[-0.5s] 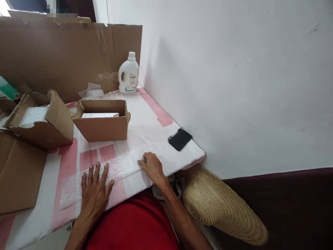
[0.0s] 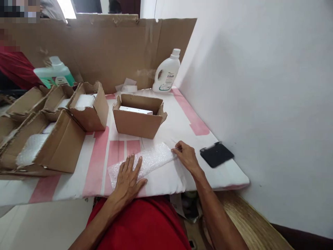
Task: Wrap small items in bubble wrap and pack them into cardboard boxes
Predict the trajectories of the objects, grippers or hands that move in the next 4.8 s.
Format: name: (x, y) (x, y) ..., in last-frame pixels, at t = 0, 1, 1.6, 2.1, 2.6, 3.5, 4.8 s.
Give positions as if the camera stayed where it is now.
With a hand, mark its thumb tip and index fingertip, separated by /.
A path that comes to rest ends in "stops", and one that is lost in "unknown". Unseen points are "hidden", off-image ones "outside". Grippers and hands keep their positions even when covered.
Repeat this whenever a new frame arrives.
clear bubble wrap sheet: (143, 162) (147, 165) (155, 162) (156, 161) (158, 160) (166, 161) (139, 93)
left hand: (142, 177)/(141, 158) (135, 188)/(140, 180) (146, 173)/(142, 174) (146, 175)/(150, 166) (145, 179)/(157, 178) (158, 179)/(167, 173) (133, 164)/(138, 155)
right hand: (174, 148)/(176, 149) (144, 182)/(142, 182) (162, 183)/(160, 184) (164, 185)/(161, 182) (166, 175)/(159, 166) (172, 169)/(175, 156) (147, 93)/(146, 91)

